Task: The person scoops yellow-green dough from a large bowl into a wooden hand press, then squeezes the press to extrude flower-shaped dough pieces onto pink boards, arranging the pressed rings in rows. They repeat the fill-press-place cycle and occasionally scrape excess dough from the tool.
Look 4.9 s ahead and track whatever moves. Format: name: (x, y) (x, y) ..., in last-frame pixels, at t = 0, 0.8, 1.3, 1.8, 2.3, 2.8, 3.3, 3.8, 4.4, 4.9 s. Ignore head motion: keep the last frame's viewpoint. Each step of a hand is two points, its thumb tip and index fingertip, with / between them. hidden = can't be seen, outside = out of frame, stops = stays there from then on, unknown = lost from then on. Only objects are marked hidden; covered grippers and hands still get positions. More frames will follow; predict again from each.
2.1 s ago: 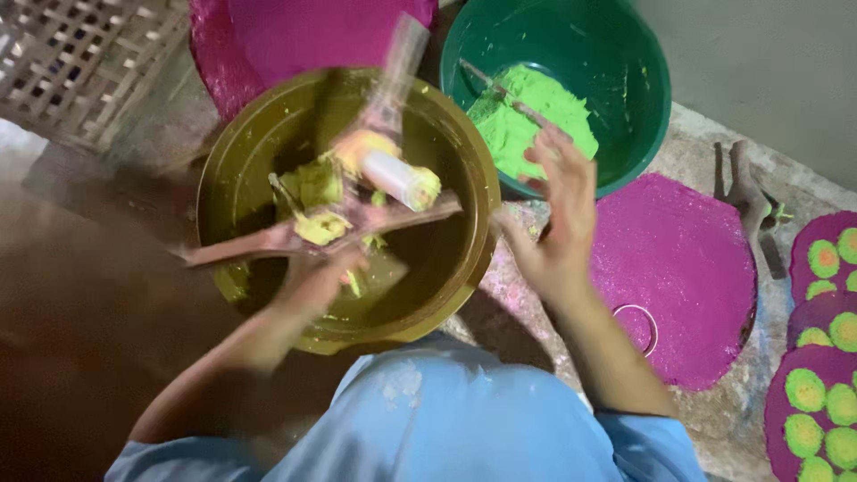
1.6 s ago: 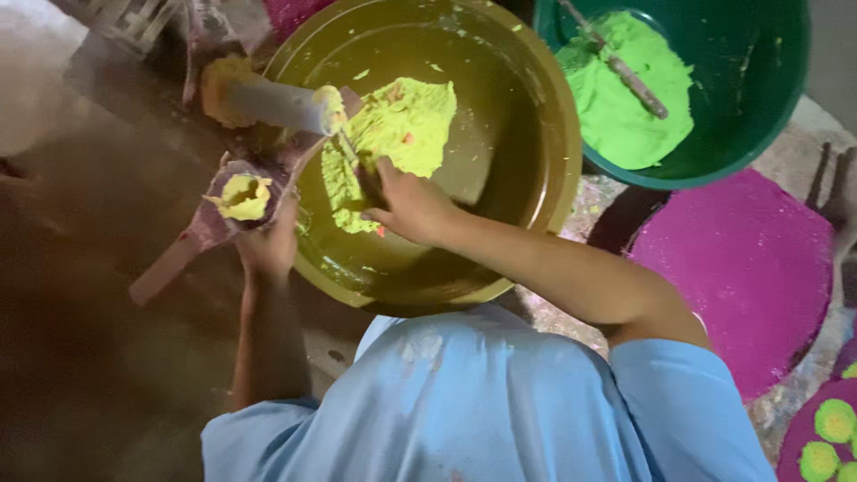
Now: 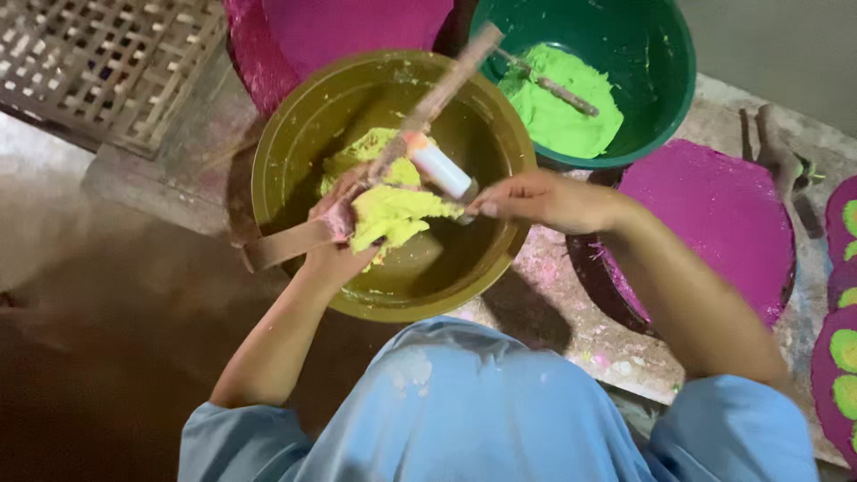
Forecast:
wooden hand press: (368, 187) (349, 138) (347, 131) (374, 191) (356, 184) (304, 158) (284, 154) (219, 123) (605, 302) (762, 312)
wooden spatula with yellow dough: (449, 209) (419, 177) (417, 189) (420, 191) (423, 193) (396, 161) (366, 155) (361, 230) (348, 251) (348, 251)
left hand: (394, 223)/(378, 175) (373, 160)/(360, 123) (371, 143)/(366, 103) (408, 208)/(394, 152) (391, 217)/(386, 169) (341, 186)/(325, 153) (331, 170)/(323, 149) (272, 165)/(263, 167) (601, 327)/(598, 285) (723, 341)/(724, 289)
right hand: (484, 212)/(467, 218) (440, 218)/(429, 173) (438, 213)/(431, 183) (435, 218)/(426, 206) (489, 198)/(470, 181) (437, 189)/(419, 168) (413, 201)/(394, 171) (372, 219)/(347, 181) (698, 326)/(791, 314) (830, 386)/outside

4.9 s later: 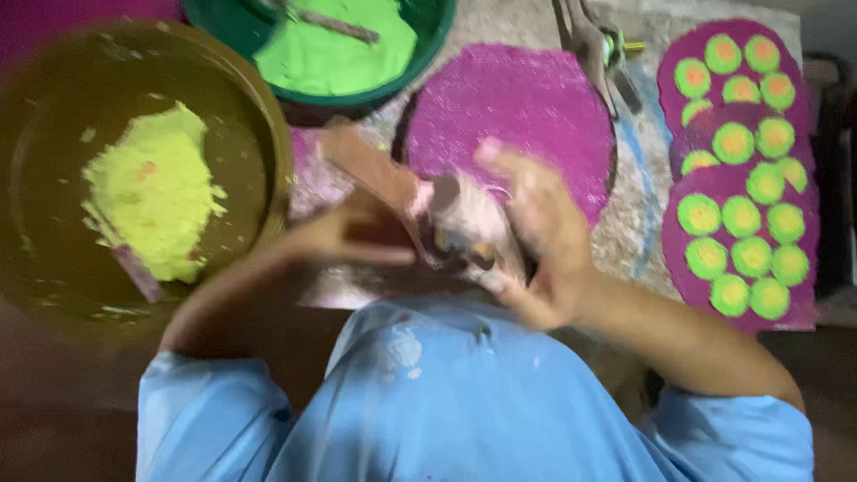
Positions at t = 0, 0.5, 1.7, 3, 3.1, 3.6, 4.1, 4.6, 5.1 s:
wooden hand press: (449, 221) (614, 184) (536, 160) (497, 172) (518, 177) (664, 183) (689, 204) (655, 187) (514, 150)
thin white ring mold: (493, 204) (493, 204) (493, 204) (493, 204) (493, 204) (473, 193) (468, 133) (464, 170) (461, 171)
left hand: (449, 258)/(455, 202) (490, 186)/(493, 143) (437, 101)/(453, 78) (409, 93)/(429, 98) (432, 101)/(463, 104) (468, 229)/(480, 151) (426, 147)/(420, 103) (458, 202)/(461, 196) (395, 62)/(440, 67)
right hand: (499, 283)/(538, 177) (682, 278)/(600, 230) (597, 188)/(564, 206) (541, 208)/(547, 248) (572, 207)/(564, 237) (711, 241)/(621, 248) (727, 264)/(628, 250) (689, 246)/(607, 240) (569, 167)/(549, 214)

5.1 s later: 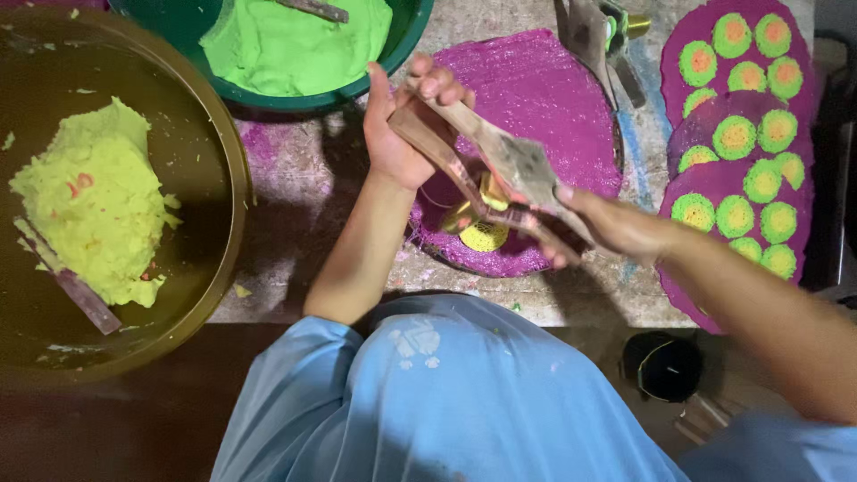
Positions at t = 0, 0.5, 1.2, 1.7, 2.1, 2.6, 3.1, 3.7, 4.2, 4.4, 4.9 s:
wooden hand press: (502, 167) (464, 153) (468, 151) (483, 127) (601, 126) (698, 192) (658, 181) (453, 168) outside outside outside
thin white ring mold: (442, 183) (442, 183) (442, 183) (442, 183) (449, 175) (461, 100) (450, 147) (441, 157) (432, 166) stops
round pink cloth-covered tray: (516, 150) (516, 150) (516, 150) (516, 150) (516, 150) (512, 158) (516, 169) stops
left hand: (363, 67)/(417, 76) (332, 79)/(366, 95) (345, 72)/(375, 94) (402, 103)/(415, 85) (452, 215)/(436, 136) (446, 97)/(428, 42) (424, 198)/(436, 171) (410, 212)/(364, 131) outside outside outside
right hand: (562, 184)/(538, 229) (509, 168)/(528, 213) (510, 165)/(530, 206) (529, 165)/(535, 151) (632, 216)/(587, 190) (680, 272)/(627, 254) (661, 254)/(605, 233) (500, 235)/(489, 234) (27, 153)/(110, 152) (16, 146)/(89, 141) outside

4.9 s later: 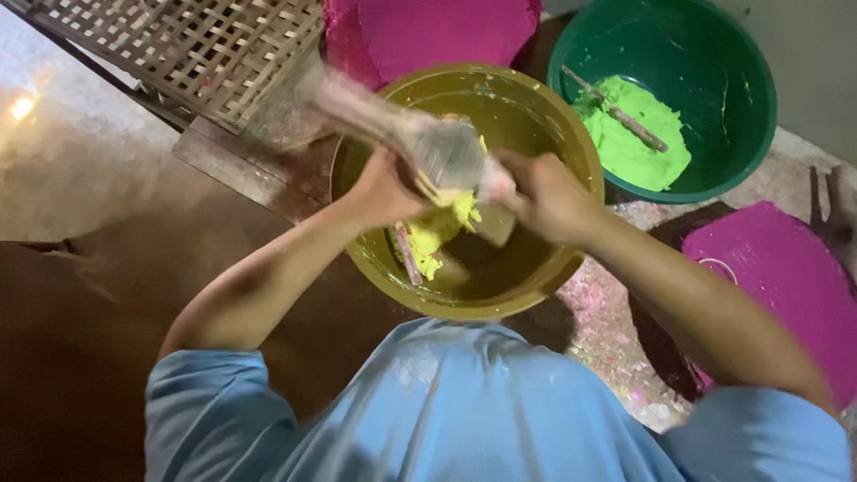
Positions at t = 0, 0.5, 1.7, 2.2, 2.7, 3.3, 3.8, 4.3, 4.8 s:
wooden hand press: (428, 150) (439, 308) (391, 147) (400, 150) (421, 178) (440, 109) (473, 117) (435, 103) (412, 86)
wooden spatula with yellow dough: (406, 252) (406, 252) (409, 234) (560, 154) (528, 108) (510, 142) (514, 125) (502, 105) (475, 149)
left hand: (458, 162)/(450, 134) (441, 310)/(467, 282) (392, 192)/(396, 168) (388, 201)/(393, 186) (393, 223)/(402, 192) (453, 164)/(454, 154) (482, 181)/(483, 182) (460, 152)/(456, 118) (442, 93)/(445, 79)
right hand: (481, 202)/(488, 173) (517, 309)/(509, 293) (430, 257)/(421, 229) (587, 201)/(578, 187) (580, 141)/(568, 108) (526, 181)/(526, 144) (524, 175)/(522, 146) (538, 165)/(528, 139) (507, 186)/(501, 155)

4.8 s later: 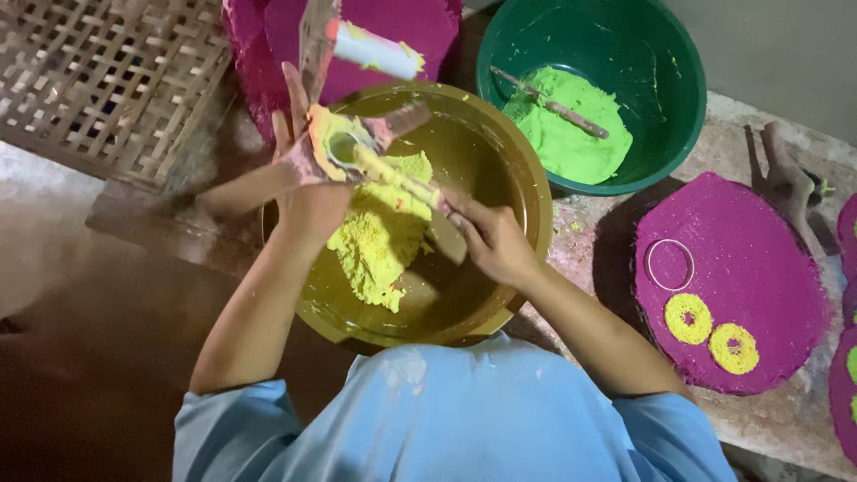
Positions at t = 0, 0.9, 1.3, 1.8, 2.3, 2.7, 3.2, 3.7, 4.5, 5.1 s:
wooden hand press: (328, 127) (340, 126) (347, 143) (323, 131) (263, 133) (287, 142) (306, 146) (388, 202) (344, 165) (323, 128)
wooden spatula with yellow dough: (408, 185) (393, 192) (426, 186) (413, 169) (387, 224) (349, 230) (400, 269) (397, 236) (391, 163) (395, 200)
left hand: (363, 128)/(362, 114) (356, 137)/(343, 83) (358, 135)/(334, 94) (349, 141)/(346, 110) (302, 151)/(296, 144) (326, 138)/(283, 110) (343, 150)/(318, 115) (408, 246)/(410, 187) (361, 175)/(358, 158) (340, 149)/(321, 95)
right hand: (450, 214)/(438, 183) (438, 223)/(421, 199) (477, 191)/(457, 189) (485, 203)/(439, 156) (448, 245)/(413, 215) (377, 248)/(380, 246) (438, 274)/(417, 266) (433, 240)/(430, 230) (442, 212)/(424, 170) (419, 222)/(405, 196)

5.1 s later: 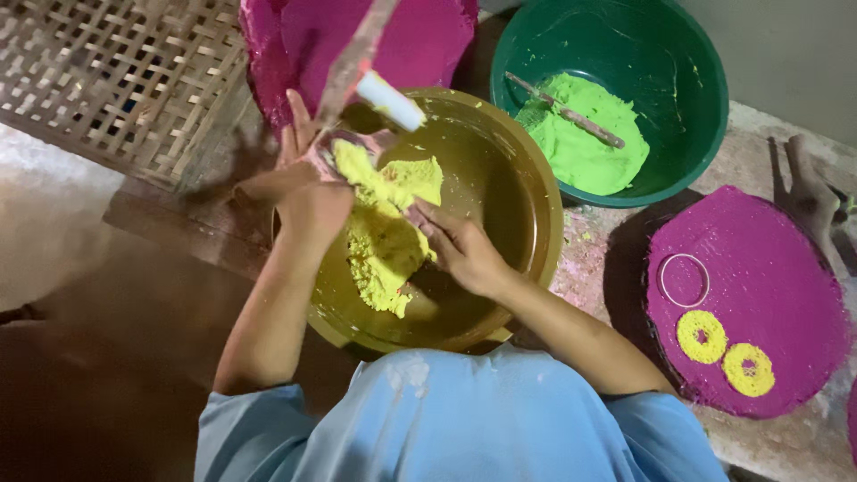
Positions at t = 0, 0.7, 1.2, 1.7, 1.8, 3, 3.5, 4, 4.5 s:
wooden hand press: (335, 134) (492, 286) (680, 378) outside outside (773, 311) (730, 293) (717, 273) (741, 278)
wooden spatula with yellow dough: (404, 208) hidden hidden (376, 299) stops
left hand: (351, 155)/(334, 102) (471, 320)/(471, 270) (688, 425)/(694, 379) (641, 273)/(620, 238) (623, 285)/(609, 255) (690, 212)/(728, 216) (633, 206)/(660, 220) (639, 186)/(659, 202) (667, 194)/(689, 205)
right hand: (427, 230)/(414, 204) (599, 258)/(592, 145) (729, 437)/(772, 364) outside outside (829, 341)/(773, 376) (776, 321)/(762, 369) (758, 311)/(741, 336) (786, 313)/(779, 339)

